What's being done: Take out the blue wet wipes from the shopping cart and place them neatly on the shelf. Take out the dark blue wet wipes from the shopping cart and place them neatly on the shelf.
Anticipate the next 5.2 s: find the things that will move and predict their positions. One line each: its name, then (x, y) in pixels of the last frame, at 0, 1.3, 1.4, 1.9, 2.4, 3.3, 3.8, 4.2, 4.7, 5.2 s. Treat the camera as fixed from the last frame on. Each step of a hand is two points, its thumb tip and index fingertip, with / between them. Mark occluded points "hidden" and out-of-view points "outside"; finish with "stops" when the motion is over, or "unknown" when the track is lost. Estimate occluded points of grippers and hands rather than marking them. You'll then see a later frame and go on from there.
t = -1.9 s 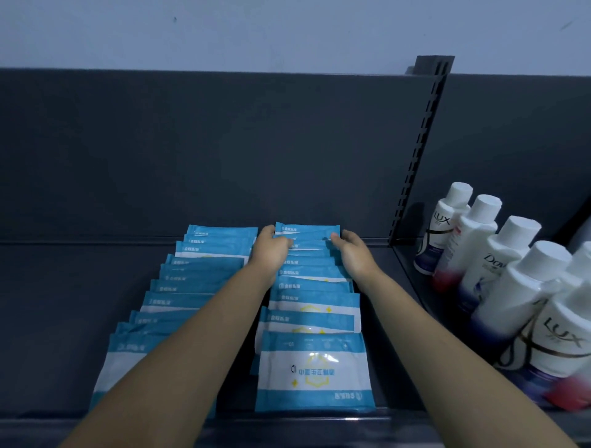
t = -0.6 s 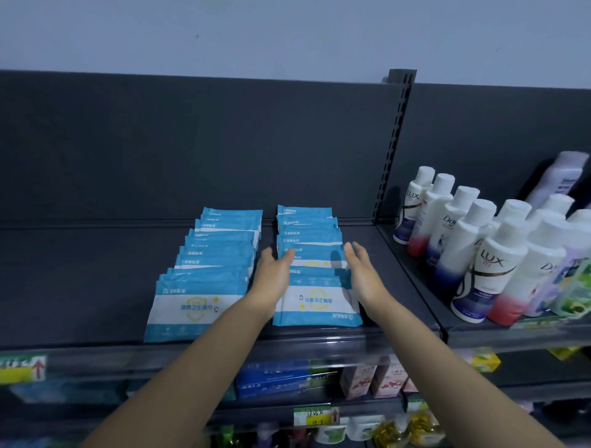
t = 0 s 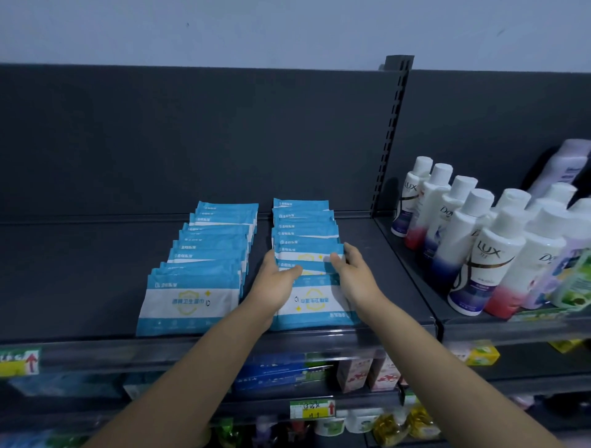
left hand: (299, 261)/(284, 245) (270, 347)/(268, 296) (297, 425)/(293, 368) outside outside outside outside outside outside outside
right hand: (334, 253)/(338, 244) (327, 386)/(354, 342) outside/(396, 437) unknown

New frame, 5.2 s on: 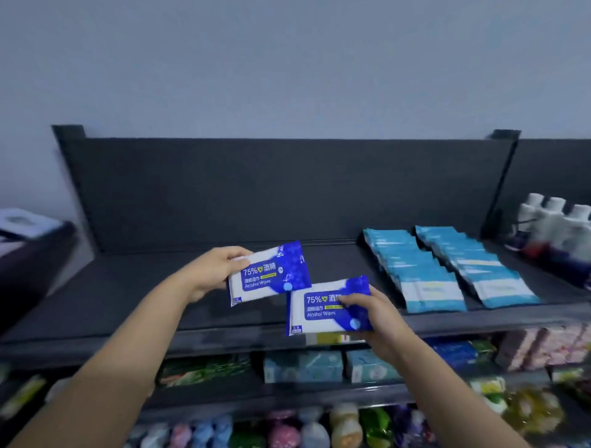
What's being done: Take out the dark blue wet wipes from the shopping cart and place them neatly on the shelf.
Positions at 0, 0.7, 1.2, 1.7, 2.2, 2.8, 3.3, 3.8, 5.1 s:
dark blue alcohol wipes pack: (269, 273) (248, 247) (250, 231) (251, 236) stops
dark blue alcohol wipes pack: (330, 306) (268, 265) (258, 248) (256, 254) (253, 253) (253, 247) stops
left hand: (247, 261)/(259, 263) (235, 258)/(230, 244) (228, 237)/(226, 231) (239, 243)/(237, 241) (237, 241)/(230, 237) (416, 277)/(405, 255) unknown
right hand: (336, 303)/(341, 296) (276, 269)/(275, 254) (264, 249)/(271, 231) (260, 251)/(272, 234) (254, 248)/(268, 231) (455, 341)/(486, 307) unknown

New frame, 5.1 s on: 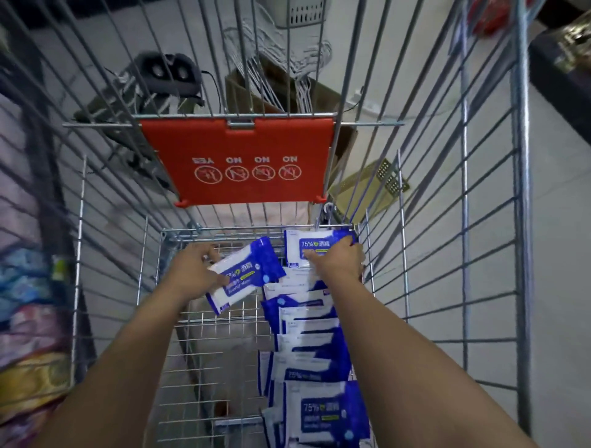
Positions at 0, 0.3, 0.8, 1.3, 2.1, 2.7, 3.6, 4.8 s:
dark blue alcohol wipes pack: (244, 274) (221, 285) hidden hidden hidden hidden hidden hidden
dark blue alcohol wipes pack: (319, 246) (301, 249) hidden hidden hidden hidden hidden hidden
left hand: (226, 282)/(217, 266) (199, 294)/(218, 250) unknown
right hand: (306, 250)/(351, 238) (307, 256)/(311, 238) unknown

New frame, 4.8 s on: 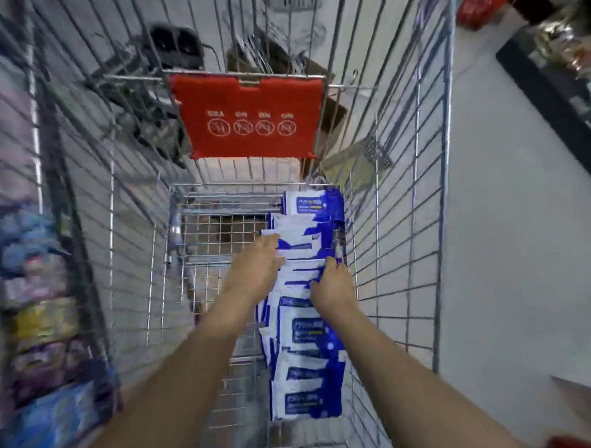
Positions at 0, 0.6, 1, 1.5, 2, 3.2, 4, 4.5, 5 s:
dark blue alcohol wipes pack: (301, 256) (306, 260) (306, 258) (251, 218) hidden hidden hidden hidden hidden
dark blue alcohol wipes pack: (300, 268) (302, 281) (307, 275) (312, 264) hidden hidden hidden hidden hidden
left hand: (281, 256)/(279, 238) (277, 248)/(288, 254) (296, 272)/(295, 258) (236, 229)/(242, 191) unknown
right hand: (317, 282)/(327, 264) (318, 281)/(321, 281) (324, 286)/(320, 283) (332, 269)/(320, 250) unknown

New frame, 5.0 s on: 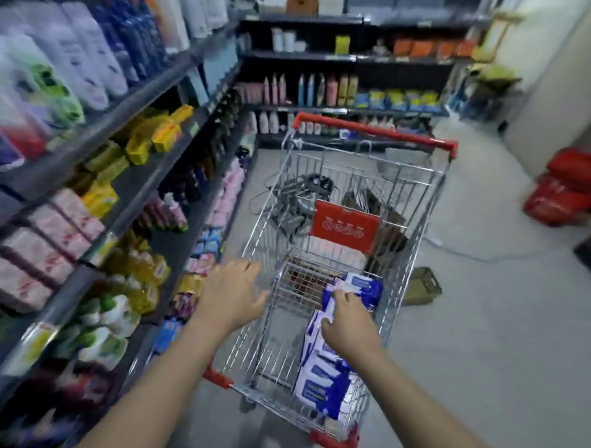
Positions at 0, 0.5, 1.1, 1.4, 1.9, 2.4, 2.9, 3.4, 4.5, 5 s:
dark blue alcohol wipes pack: hidden (335, 318) (329, 317) (324, 271) (170, 253) hidden hidden hidden hidden hidden
dark blue alcohol wipes pack: hidden (331, 342) (352, 331) (321, 331) (263, 346) hidden hidden hidden hidden hidden
left hand: (270, 295)/(255, 278) (325, 312)/(326, 313) (321, 316)/(328, 312) (316, 274)/(323, 268) (166, 268)/(161, 249) unknown
right hand: (325, 317)/(332, 295) (344, 337)/(349, 334) (347, 349)/(348, 343) (337, 330)/(330, 323) (252, 318)/(256, 319) unknown

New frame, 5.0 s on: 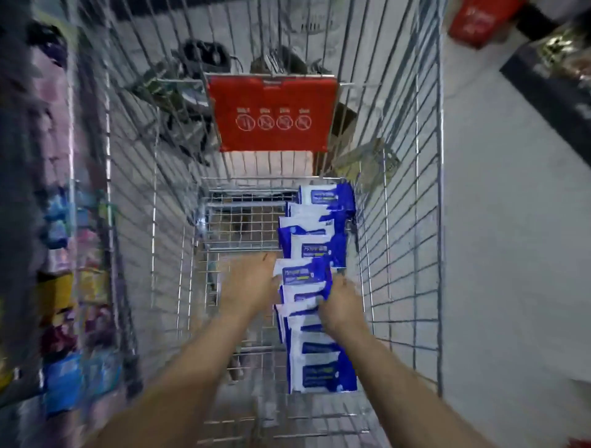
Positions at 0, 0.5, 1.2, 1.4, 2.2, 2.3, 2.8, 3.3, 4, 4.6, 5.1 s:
dark blue alcohol wipes pack: (301, 272) (303, 273) (69, 256) hidden hidden hidden hidden hidden hidden hidden hidden
dark blue alcohol wipes pack: (304, 292) (306, 294) (256, 309) hidden hidden hidden hidden hidden hidden hidden hidden
left hand: (282, 271)/(276, 255) (300, 276)/(296, 262) (67, 265)/(47, 214) unknown
right hand: (321, 297)/(329, 280) (319, 293)/(328, 284) (288, 283)/(255, 272) unknown

